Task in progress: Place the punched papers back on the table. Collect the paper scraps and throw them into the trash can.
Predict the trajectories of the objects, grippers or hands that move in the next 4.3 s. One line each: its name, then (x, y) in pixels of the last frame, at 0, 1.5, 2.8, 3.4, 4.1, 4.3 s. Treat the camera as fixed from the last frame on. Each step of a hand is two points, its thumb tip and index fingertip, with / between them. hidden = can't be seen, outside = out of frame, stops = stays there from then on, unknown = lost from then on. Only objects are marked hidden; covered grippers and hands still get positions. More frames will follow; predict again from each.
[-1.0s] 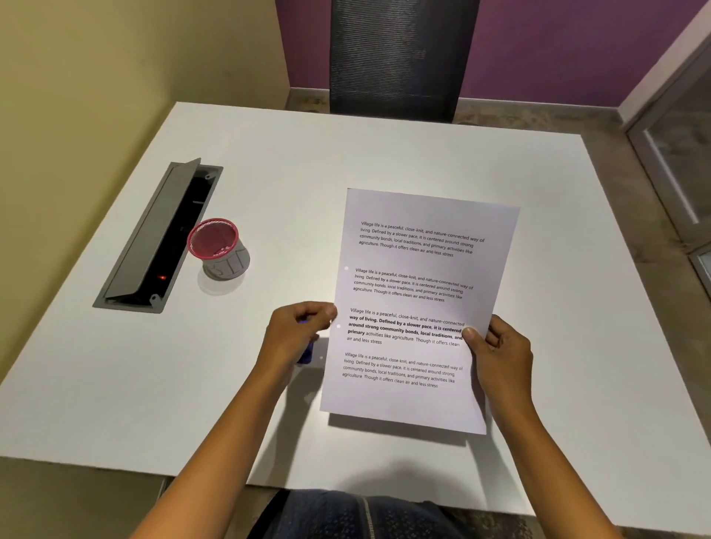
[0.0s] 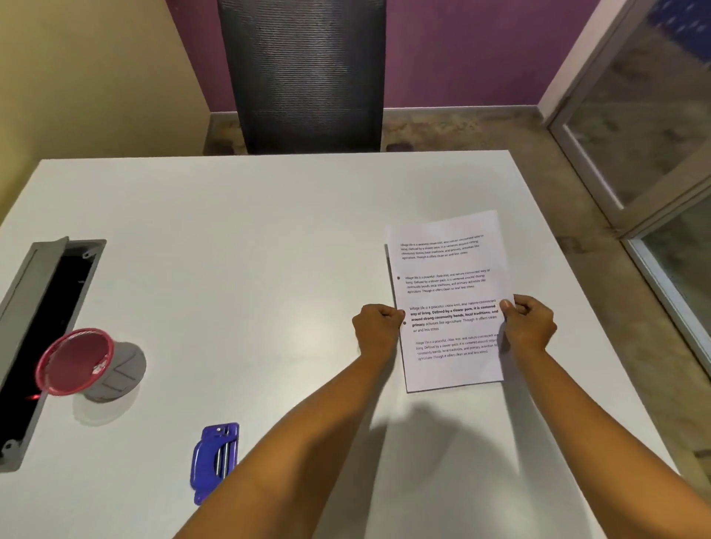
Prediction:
blue hole puncher: (216, 461) (216, 461) (134, 513) outside stops
left hand: (400, 314)/(403, 323) (330, 394)/(335, 392) outside outside outside/(151, 508) (180, 538)/(148, 505)
right hand: (506, 304)/(509, 300) (465, 374)/(455, 365) (370, 485)/(386, 439) (370, 485)/(386, 440) (320, 495)/(321, 459) (257, 506)/(251, 494)

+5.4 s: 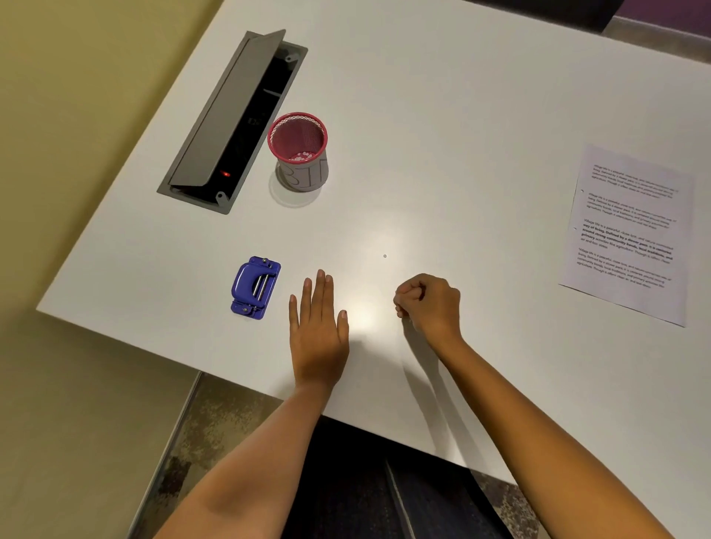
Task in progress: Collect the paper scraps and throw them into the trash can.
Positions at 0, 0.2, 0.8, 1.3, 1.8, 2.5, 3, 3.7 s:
right hand: (412, 299)/(404, 299) (412, 288)/(401, 292) (394, 253)/(390, 258) (404, 252)/(402, 264) (459, 255)/(452, 257) (402, 252)/(398, 255) (429, 255)/(413, 252) (342, 128)/(333, 140)

